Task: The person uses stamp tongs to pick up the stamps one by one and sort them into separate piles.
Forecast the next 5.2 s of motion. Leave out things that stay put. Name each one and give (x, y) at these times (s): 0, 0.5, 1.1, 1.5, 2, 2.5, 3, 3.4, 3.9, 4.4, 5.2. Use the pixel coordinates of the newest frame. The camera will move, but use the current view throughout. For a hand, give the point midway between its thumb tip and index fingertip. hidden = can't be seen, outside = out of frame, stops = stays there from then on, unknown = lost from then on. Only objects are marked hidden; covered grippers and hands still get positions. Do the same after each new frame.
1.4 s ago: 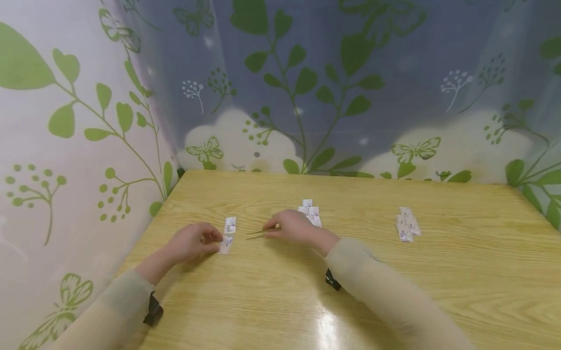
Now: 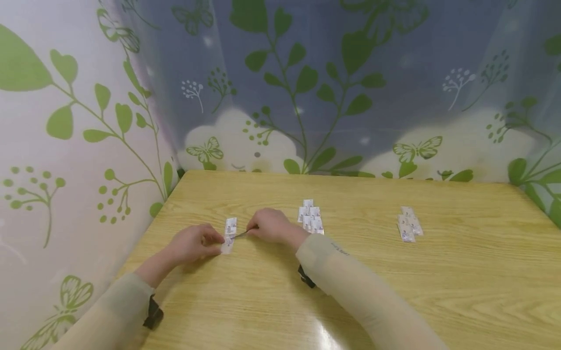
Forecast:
metal stamp tongs: (244, 233) (245, 235) (280, 238) (322, 237) (337, 247) (338, 249) (340, 265) (338, 255) (343, 260) (340, 264) (334, 248)
pale pinkish stamp: (228, 246) (229, 247) (261, 249) (300, 245) (318, 255) (318, 256) (321, 263) (322, 265) (320, 266) stops
left hand: (226, 242) (226, 242) (249, 238) (278, 246) (310, 255) (309, 259) (310, 257) (310, 256) (309, 256) (309, 255) (309, 265)
right hand: (249, 231) (251, 233) (285, 234) (324, 235) (338, 244) (338, 245) (341, 259) (339, 253) (345, 257) (342, 261) (335, 244)

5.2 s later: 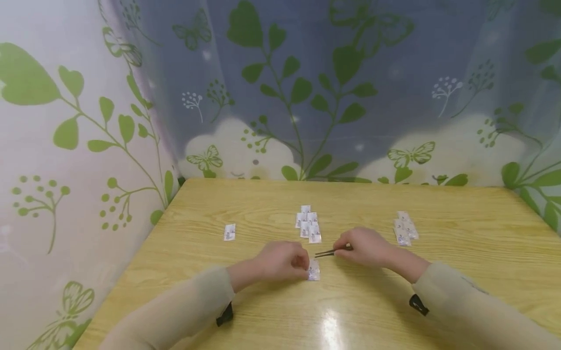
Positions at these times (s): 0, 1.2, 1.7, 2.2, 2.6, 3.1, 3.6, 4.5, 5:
metal stamp tongs: (330, 252) (333, 261) (332, 262) (347, 248) (372, 243) (418, 240) (440, 242) (440, 239) (412, 229)
pale pinkish stamp: (314, 270) (315, 269) (314, 270) (326, 255) (350, 246) (393, 244) (417, 246) stops
left hand: (306, 269) (307, 268) (306, 268) (267, 243) (231, 230) stops
right hand: (332, 248) (334, 260) (333, 259) (348, 245) (372, 239) (415, 237) (436, 238) (435, 237) (409, 228)

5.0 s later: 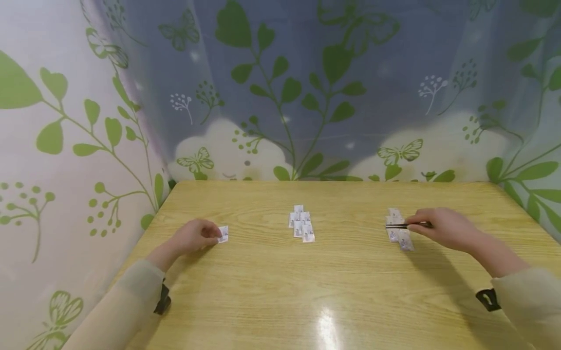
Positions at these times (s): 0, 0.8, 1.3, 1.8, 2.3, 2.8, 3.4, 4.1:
metal stamp tongs: (403, 226) (284, 227) (256, 222) (243, 232) (239, 232) (240, 233) (254, 226) (308, 224)
white printed stamp: (223, 234) (222, 234) (222, 233) (222, 233) (223, 233) (222, 234) (235, 226) (289, 222)
left hand: (223, 235) (223, 236) (222, 235) (220, 233) (220, 233) (221, 232) (226, 229) (259, 230)
right hand: (400, 225) (287, 225) (259, 220) (247, 229) (243, 229) (243, 231) (258, 224) (310, 222)

